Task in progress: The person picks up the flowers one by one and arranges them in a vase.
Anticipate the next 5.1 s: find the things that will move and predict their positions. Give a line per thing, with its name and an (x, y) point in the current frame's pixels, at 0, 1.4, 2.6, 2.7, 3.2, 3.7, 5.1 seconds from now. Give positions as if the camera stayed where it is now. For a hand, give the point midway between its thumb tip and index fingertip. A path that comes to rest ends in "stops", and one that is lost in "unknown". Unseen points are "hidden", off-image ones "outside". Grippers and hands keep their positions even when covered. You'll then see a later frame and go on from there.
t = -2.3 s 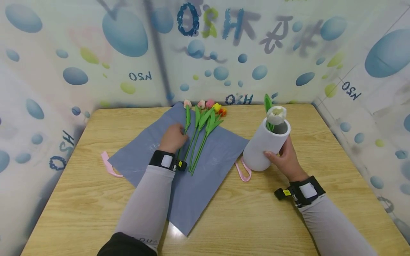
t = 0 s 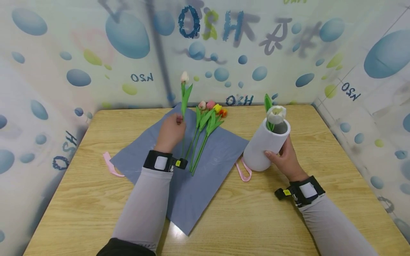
pale pink tulip: (184, 107) (189, 99) (188, 96) (188, 96) (197, 96) (205, 96) (240, 88)
left hand: (180, 120) (192, 113) (197, 105) (198, 104) (205, 100) (213, 98) (250, 101)

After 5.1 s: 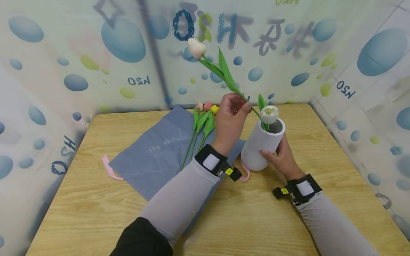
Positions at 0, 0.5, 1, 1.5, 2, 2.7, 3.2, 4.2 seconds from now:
pale pink tulip: (234, 88) (247, 93) (256, 95) (263, 104) (263, 108) (260, 111) stops
left hand: (244, 101) (255, 109) (258, 114) (260, 119) (259, 119) (230, 120) (200, 118) (188, 129)

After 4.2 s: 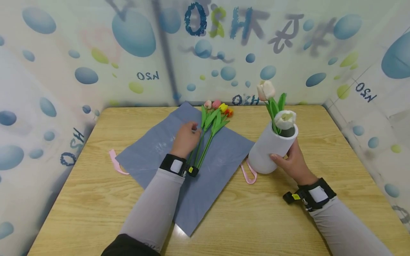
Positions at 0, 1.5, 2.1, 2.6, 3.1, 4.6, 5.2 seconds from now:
pale pink tulip: (203, 124) (204, 123) (204, 103) (205, 101) (205, 101) (205, 87) (214, 81)
left hand: (196, 127) (197, 129) (199, 114) (206, 115) (207, 114) (214, 93) (225, 89)

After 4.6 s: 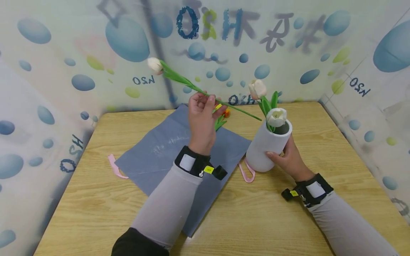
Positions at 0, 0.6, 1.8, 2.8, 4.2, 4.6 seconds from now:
pale pink tulip: (197, 89) (206, 83) (257, 89) (265, 100) (269, 109) (269, 109)
left hand: (207, 94) (217, 89) (260, 106) (265, 113) (231, 117) (208, 115)

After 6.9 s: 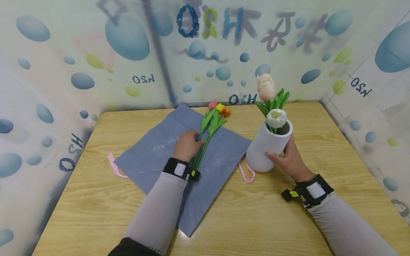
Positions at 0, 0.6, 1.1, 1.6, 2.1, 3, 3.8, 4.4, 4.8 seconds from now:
deep pink tulip: (203, 129) (204, 129) (201, 128) (203, 128) (201, 126) (200, 122) (202, 112) (211, 112) (211, 111)
left hand: (198, 138) (197, 139) (196, 139) (195, 138) (192, 136) (190, 128) (195, 122) (202, 120) (204, 118)

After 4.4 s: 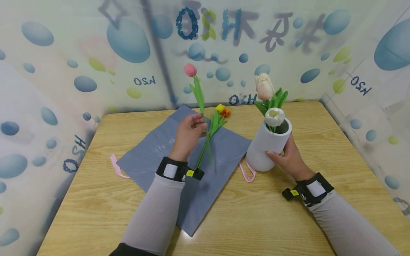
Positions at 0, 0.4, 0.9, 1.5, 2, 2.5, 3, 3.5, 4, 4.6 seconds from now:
deep pink tulip: (202, 108) (203, 107) (202, 106) (196, 105) (196, 101) (202, 89) (210, 83) (213, 83) (236, 81) (260, 88)
left hand: (202, 120) (204, 119) (204, 117) (200, 114) (202, 110) (209, 97) (218, 91) (223, 91) (244, 95) (262, 103)

